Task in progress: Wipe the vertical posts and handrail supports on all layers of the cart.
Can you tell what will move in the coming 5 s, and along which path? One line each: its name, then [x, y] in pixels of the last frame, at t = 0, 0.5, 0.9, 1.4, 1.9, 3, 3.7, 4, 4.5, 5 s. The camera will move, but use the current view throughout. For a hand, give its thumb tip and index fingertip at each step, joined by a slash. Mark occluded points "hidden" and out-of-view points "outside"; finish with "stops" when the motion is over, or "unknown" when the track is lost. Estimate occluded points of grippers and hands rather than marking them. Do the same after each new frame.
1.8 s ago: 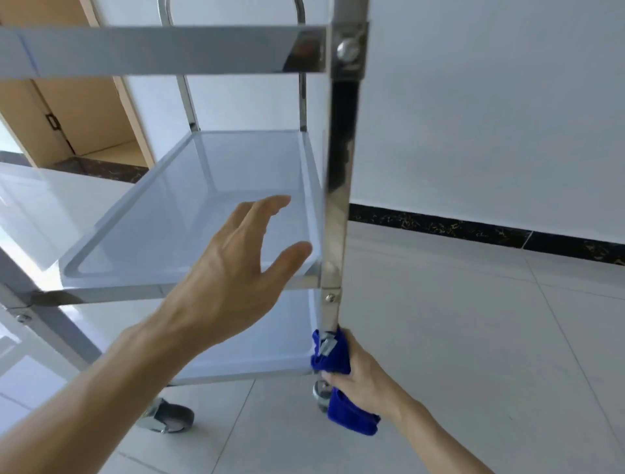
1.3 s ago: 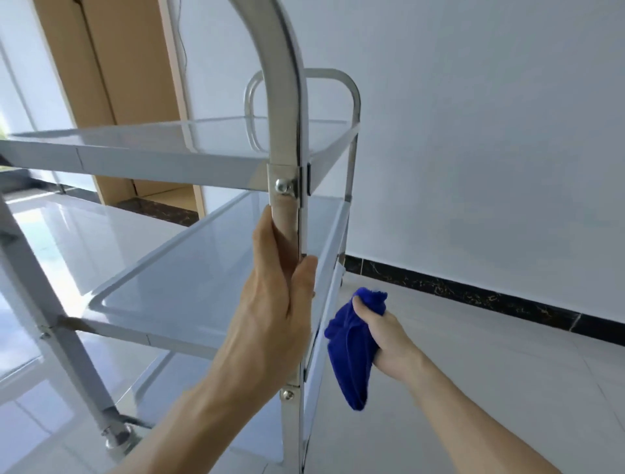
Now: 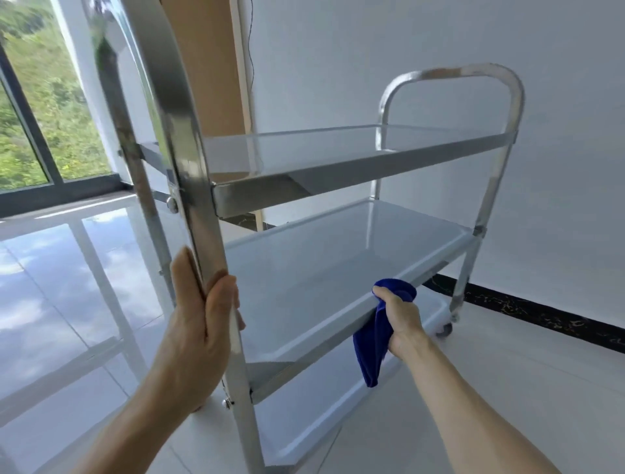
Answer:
blue towel: [376, 330] [375, 356] [381, 347] [232, 169] [445, 176] [476, 179] [580, 180] [428, 179] outside [623, 184]
three-tier steel cart: [327, 269] [377, 269] [399, 273] [411, 274] [408, 277] [363, 286] stops
left hand: [227, 284]/[232, 269] [181, 252]/[191, 245] [191, 240]/[202, 239] [198, 241]/[211, 246] [215, 247]/[217, 247] [298, 88]/[316, 79] [336, 133]/[341, 153] [328, 134]/[339, 153] [326, 132]/[336, 152] [284, 168]/[295, 175]
right hand: [368, 292]/[371, 301] [371, 312]/[375, 326] [378, 289]/[388, 290] [183, 196]/[165, 101] [398, 177]/[398, 132] [434, 176]/[419, 139] [522, 177]/[523, 141] [396, 191]/[392, 144] [621, 179]/outside [572, 185]/[566, 143]

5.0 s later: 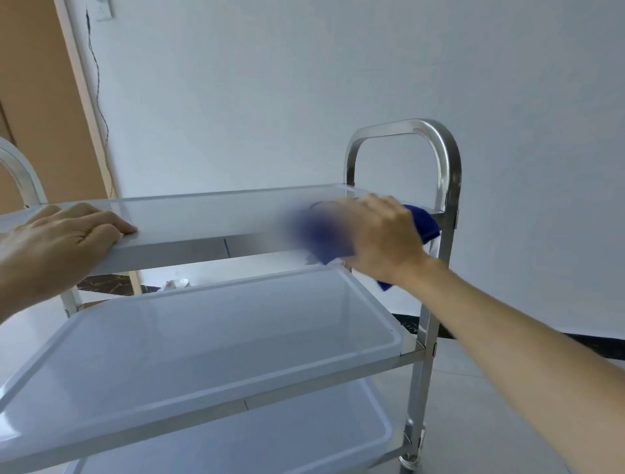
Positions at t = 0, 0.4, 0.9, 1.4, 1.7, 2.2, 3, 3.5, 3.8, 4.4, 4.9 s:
blue towel: [363, 235] [411, 223] [355, 305] [110, 361] outside outside [36, 437] [229, 394] [235, 390] [165, 408] [223, 400]
three-tier steel cart: [220, 342] [220, 342] [220, 342] [220, 342] [220, 342] [203, 349] [195, 358] [171, 372] stops
left hand: [105, 242]/[125, 246] [104, 228]/[140, 235] [38, 361]/[56, 334] outside outside outside outside outside [20, 426]/[42, 410] [61, 405]/[92, 385] [56, 413]/[93, 387]
right hand: [336, 238]/[325, 208] [388, 231]/[385, 201] [344, 294]/[350, 260] [106, 343]/[93, 318] outside outside outside [208, 409]/[199, 372] [212, 408]/[196, 378] [147, 434]/[129, 384] [194, 430]/[197, 387]

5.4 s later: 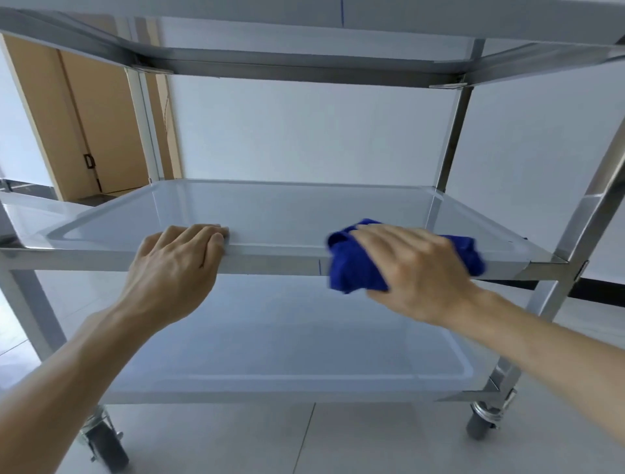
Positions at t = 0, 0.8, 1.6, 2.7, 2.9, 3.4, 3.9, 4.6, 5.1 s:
blue towel: [395, 257] [436, 263] [510, 291] [439, 380] [460, 377] [367, 388] [382, 389] [256, 395] [254, 396]
left hand: [211, 233]/[228, 231] [218, 225]/[247, 239] [300, 325]/[310, 323] [312, 387]/[313, 358] [319, 390]/[318, 357] [339, 379]/[347, 368] [407, 409]/[394, 363] [279, 414]/[275, 367] [261, 417]/[273, 366]
right hand: [376, 275]/[364, 234] [422, 284]/[404, 236] [515, 303]/[493, 275] [446, 403]/[419, 361] [450, 408]/[439, 361] [360, 430]/[352, 341] [423, 357]/[413, 350] [389, 364]/[387, 356] [341, 360]/[335, 348]

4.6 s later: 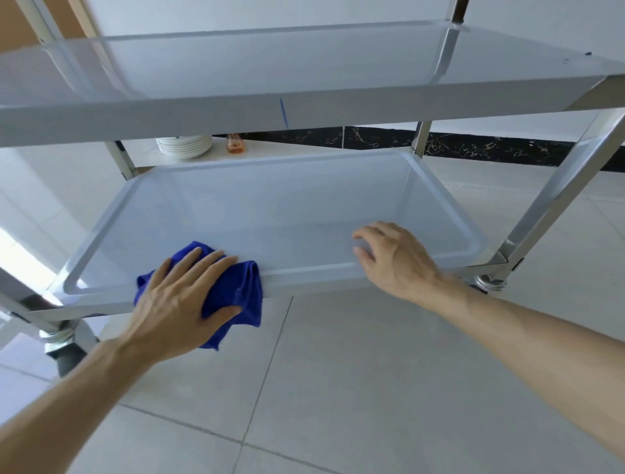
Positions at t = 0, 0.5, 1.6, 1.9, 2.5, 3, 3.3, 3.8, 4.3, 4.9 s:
blue towel: [210, 291] [211, 292] [253, 295] [256, 293] [302, 284] [560, 278] outside outside hidden outside
three-tier steel cart: [283, 93] [283, 93] [283, 93] [283, 93] [283, 93] [283, 93] [283, 93] [283, 93] [283, 93] [358, 93]
left hand: [237, 307]/[232, 263] [221, 311]/[228, 262] [262, 272]/[260, 240] [254, 250]/[261, 243] [273, 250]/[261, 269] [624, 178]/[520, 243] outside unknown
right hand: [362, 246]/[361, 239] [306, 248]/[303, 237] [282, 257]/[291, 257] [286, 258]/[296, 256] [354, 239]/[346, 245] outside outside unknown

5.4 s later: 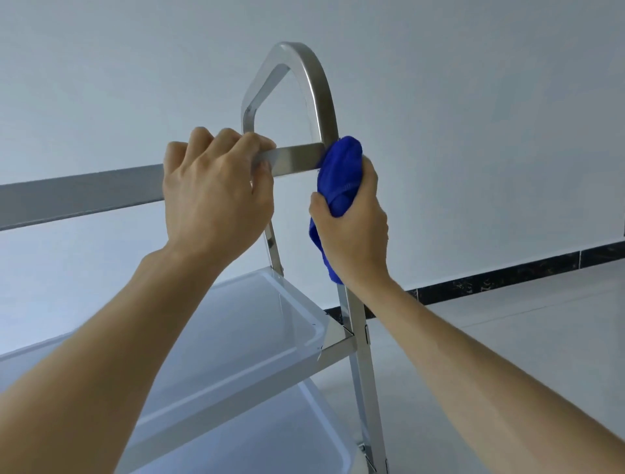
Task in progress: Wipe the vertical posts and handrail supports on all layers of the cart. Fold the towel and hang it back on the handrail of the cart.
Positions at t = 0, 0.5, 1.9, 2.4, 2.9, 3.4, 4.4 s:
blue towel: [337, 200] [363, 365] hidden hidden hidden [115, 309] [275, 208]
three-tier steel cart: [195, 357] [191, 361] hidden [87, 394] [87, 394] [87, 394] [214, 317]
right hand: [315, 194]/[354, 156] [341, 379]/[349, 355] unknown

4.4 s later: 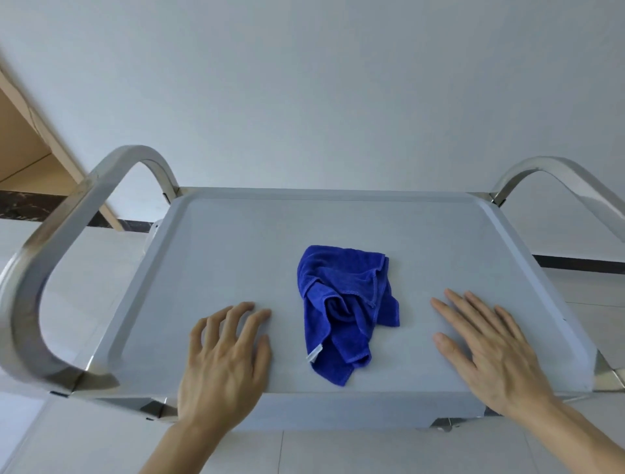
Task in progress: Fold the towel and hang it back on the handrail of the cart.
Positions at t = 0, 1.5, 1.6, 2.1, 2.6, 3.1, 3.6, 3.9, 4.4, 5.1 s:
blue towel: [342, 308] [342, 308] [342, 308] [342, 308] [342, 308] [342, 308] [402, 198] [423, 146] [407, 83] [285, 6]
three-tier steel cart: [337, 303] [399, 205] [399, 202] [404, 184] [404, 160] stops
left hand: [259, 341]/[261, 320] [363, 189]/[361, 184] [363, 186]/[360, 181] [363, 175]/[360, 172] [379, 150]/[377, 147] [394, 142]/[401, 142] [402, 137]/[404, 134] [432, 88]/[428, 91] [377, 38]/[362, 64] outside
right hand: [444, 332]/[438, 301] [479, 190]/[474, 187] [478, 188]/[474, 186] [472, 184]/[468, 179] [469, 168]/[466, 167] [432, 136]/[435, 139] [431, 96]/[435, 92] [456, 14]/[459, 8] outside outside

